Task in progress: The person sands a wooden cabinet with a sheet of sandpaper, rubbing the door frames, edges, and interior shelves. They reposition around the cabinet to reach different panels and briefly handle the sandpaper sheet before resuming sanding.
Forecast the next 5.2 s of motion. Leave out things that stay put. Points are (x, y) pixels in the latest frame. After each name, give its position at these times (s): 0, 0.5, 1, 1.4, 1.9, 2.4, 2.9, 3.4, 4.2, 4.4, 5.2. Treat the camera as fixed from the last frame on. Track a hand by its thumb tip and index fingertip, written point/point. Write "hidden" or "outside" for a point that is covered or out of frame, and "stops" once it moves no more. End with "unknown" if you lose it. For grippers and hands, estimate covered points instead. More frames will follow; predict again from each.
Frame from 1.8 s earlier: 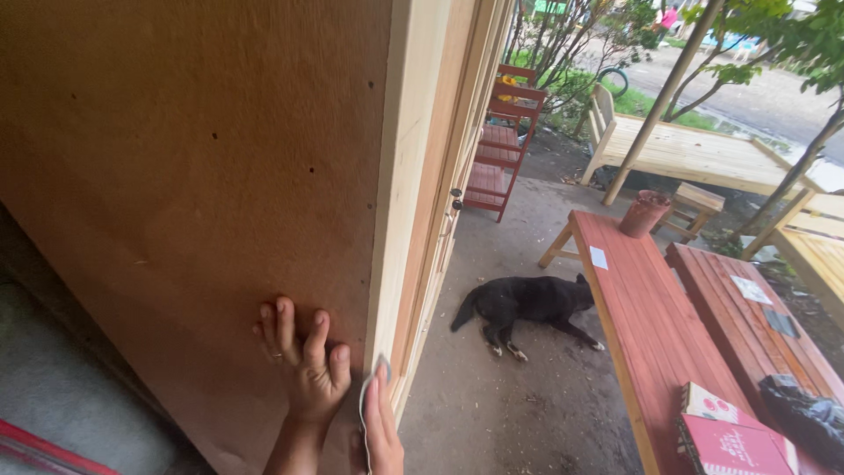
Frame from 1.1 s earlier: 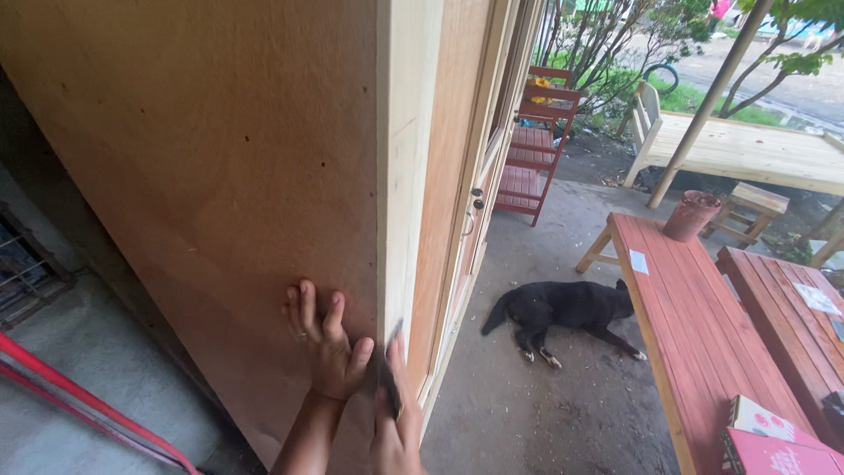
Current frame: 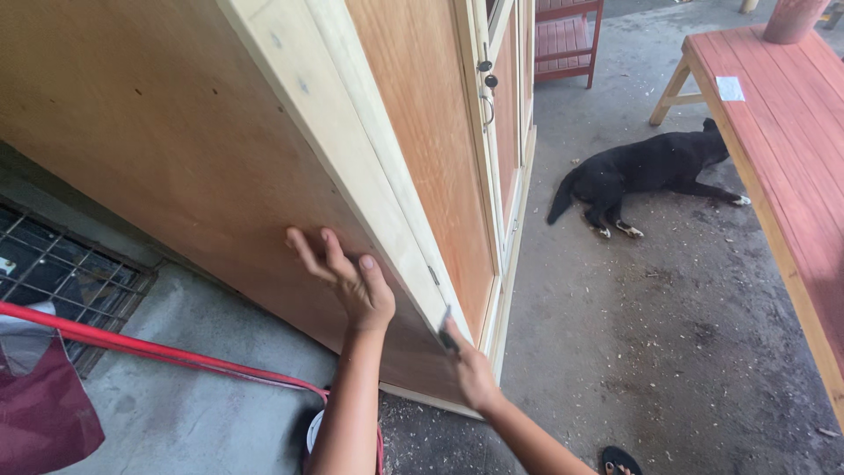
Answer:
dark gray sandpaper sheet: (447, 332) (451, 301) (442, 275) (422, 236) (437, 274) (452, 321) (457, 336) (445, 322) (440, 323) (441, 316) (452, 323)
left hand: (367, 258)/(324, 231) (406, 263)/(354, 247) (407, 267)/(357, 250) (401, 269)/(350, 251) (398, 276)/(344, 256) (397, 282)/(342, 264) (399, 279)/(347, 261) (399, 281)/(342, 263) (390, 285)/(334, 268) (391, 282)/(335, 266) (398, 284)/(343, 267)
right hand: (452, 341)/(445, 308) (445, 297)/(436, 268) (447, 299)/(440, 269) (437, 278)/(430, 245) (447, 313)/(441, 286) (450, 334)/(439, 333) (450, 349)/(441, 357) (447, 330)/(438, 327) (441, 323)/(442, 307) (432, 347)/(437, 332) (449, 315)/(441, 311)

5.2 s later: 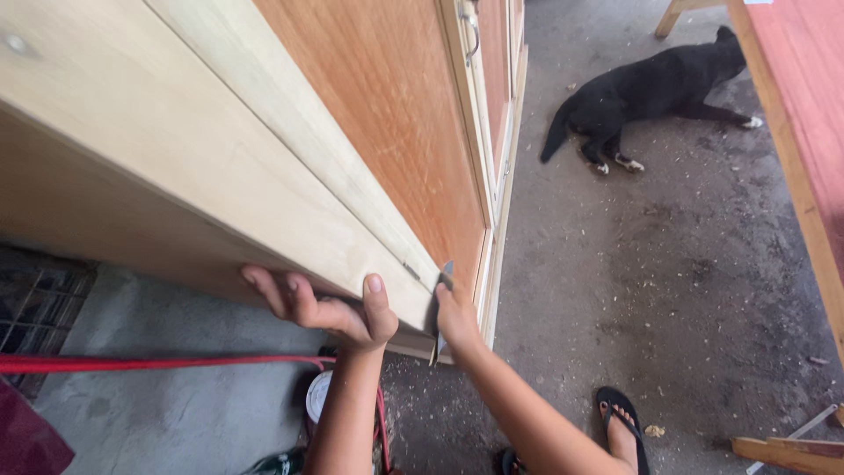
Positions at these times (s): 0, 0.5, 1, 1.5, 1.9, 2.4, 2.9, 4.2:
dark gray sandpaper sheet: (442, 297) (425, 252) (354, 133) (383, 167) (399, 201) (380, 155) (387, 158) (312, 54)
left hand: (370, 280)/(291, 277) (373, 270)/(305, 265) (388, 257)/(329, 237) (235, 170)/(164, 117) (265, 181)/(169, 110) (259, 176)/(178, 103) (259, 173)/(174, 102) (253, 160)/(187, 98)
right hand: (437, 290)/(428, 283) (424, 253)/(414, 238) (353, 189)/(337, 110) (382, 222)/(368, 158) (387, 244)/(371, 169) (372, 213)/(361, 134) (384, 184)/(395, 112) (333, 190)/(311, 108)

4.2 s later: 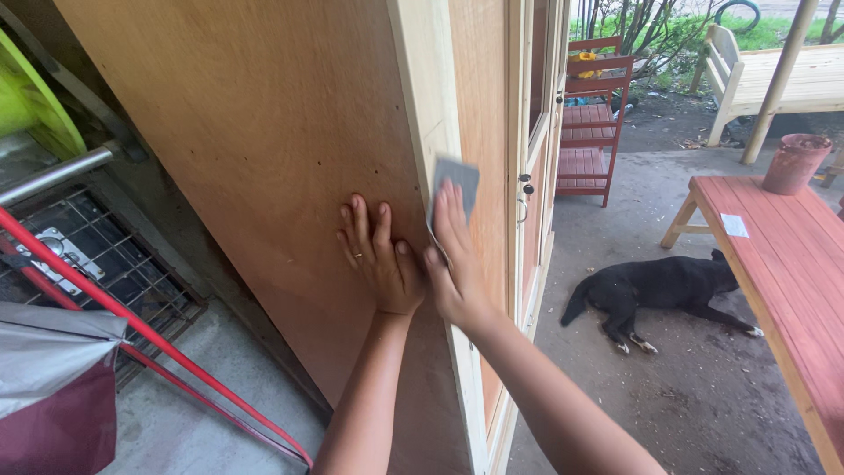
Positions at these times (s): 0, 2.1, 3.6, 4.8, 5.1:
dark gray sandpaper sheet: (452, 198) outside (435, 367) (437, 405) (373, 348)
left hand: (399, 242)/(380, 204) (373, 276)/(365, 252) (423, 371)/(420, 373) (426, 388)/(425, 385) (388, 341)/(390, 337)
right hand: (435, 270)/(445, 222) (404, 34)/outside (452, 314)/(437, 329) (420, 322)/(424, 331) (423, 318)/(425, 330)

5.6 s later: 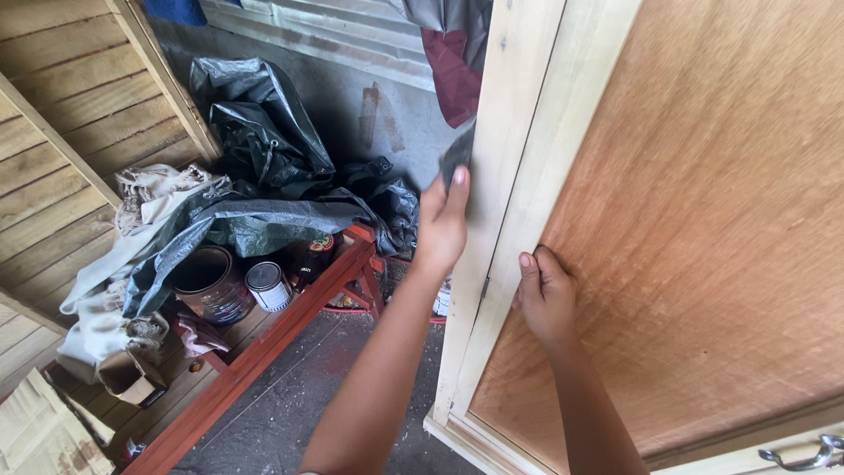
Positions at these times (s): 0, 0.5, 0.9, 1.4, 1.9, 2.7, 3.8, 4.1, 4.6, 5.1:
dark gray sandpaper sheet: (458, 158) (455, 166) (444, 241) (441, 237) (437, 235) (439, 229) (453, 267) (443, 210) (463, 121) (443, 186)
left hand: (461, 172)/(480, 183) (457, 183)/(477, 180) (455, 231)/(461, 244) (450, 235)/(459, 242) (443, 232)/(456, 237) (448, 225)/(460, 222) (471, 275)/(458, 237) (466, 247)/(455, 204) (474, 166)/(461, 117) (453, 182)/(458, 220)
right hand: (523, 254)/(516, 265) (524, 255)/(520, 272) (518, 256)/(520, 277) (512, 258)/(513, 277) (512, 258)/(513, 278) (511, 259)/(512, 279) (509, 259)/(510, 279) (510, 262)/(510, 283) stops

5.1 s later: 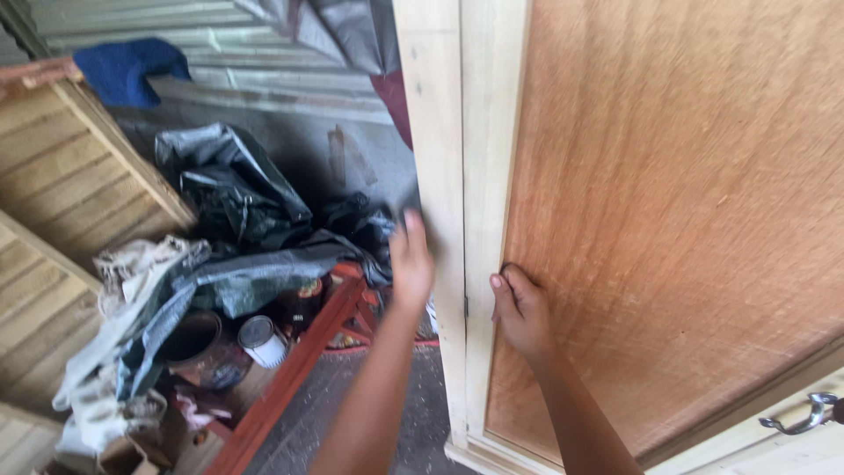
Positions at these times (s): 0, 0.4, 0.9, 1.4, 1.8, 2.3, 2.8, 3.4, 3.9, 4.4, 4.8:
dark gray sandpaper sheet: (409, 215) (424, 300) (422, 308) (419, 306) (416, 237) (410, 216) (406, 203) (418, 268) (412, 263) (412, 187) (437, 74)
left hand: (416, 210)/(430, 245) (428, 284)/(447, 301) (423, 288)/(441, 289) (421, 281)/(444, 287) (420, 225)/(440, 253) (412, 209)/(437, 229) (410, 201)/(431, 214) (421, 260)/(434, 260) (418, 251)/(430, 247) (458, 217)/(425, 172) (487, 147)/(485, 62)
right hand: (495, 276)/(498, 295) (501, 276)/(504, 295) (497, 277)/(502, 296) (495, 276)/(497, 294) (496, 275)/(499, 294) (462, 216)/(503, 155) (475, 227)/(515, 174) (476, 233)/(514, 184) (477, 234)/(514, 184) (485, 240)/(509, 187) (517, 239)/(514, 203)

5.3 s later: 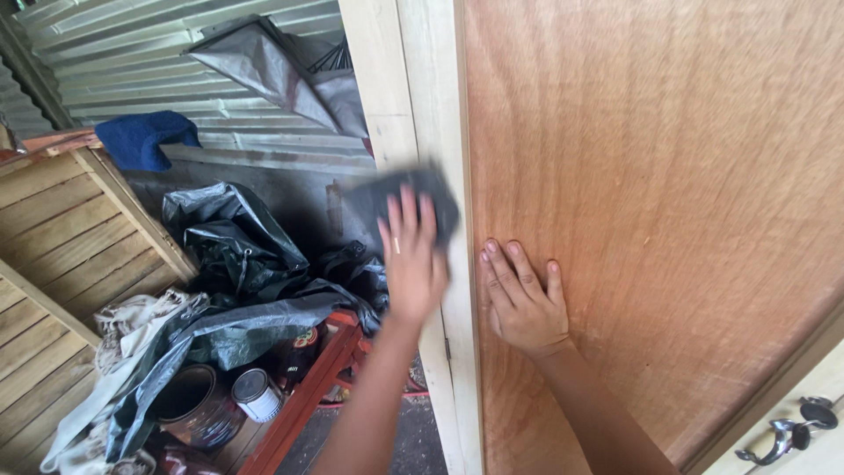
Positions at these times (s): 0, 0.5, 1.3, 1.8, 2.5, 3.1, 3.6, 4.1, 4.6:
dark gray sandpaper sheet: (402, 207) (417, 220) (407, 229) (397, 205) (430, 319) (424, 324) (422, 337) (404, 309) (435, 327)
left hand: (433, 243)/(425, 186) (455, 257)/(445, 195) (438, 269)/(425, 210) (433, 256)/(417, 199) (465, 337)/(451, 288) (458, 345)/(445, 295) (457, 353)/(442, 304) (441, 321)/(416, 283) (467, 348)/(462, 303)
right hand: (495, 284)/(488, 250) (493, 287)/(484, 251) (490, 291)/(481, 253) (487, 291)/(480, 253) (493, 290)/(481, 252) (488, 300)/(478, 267) stops

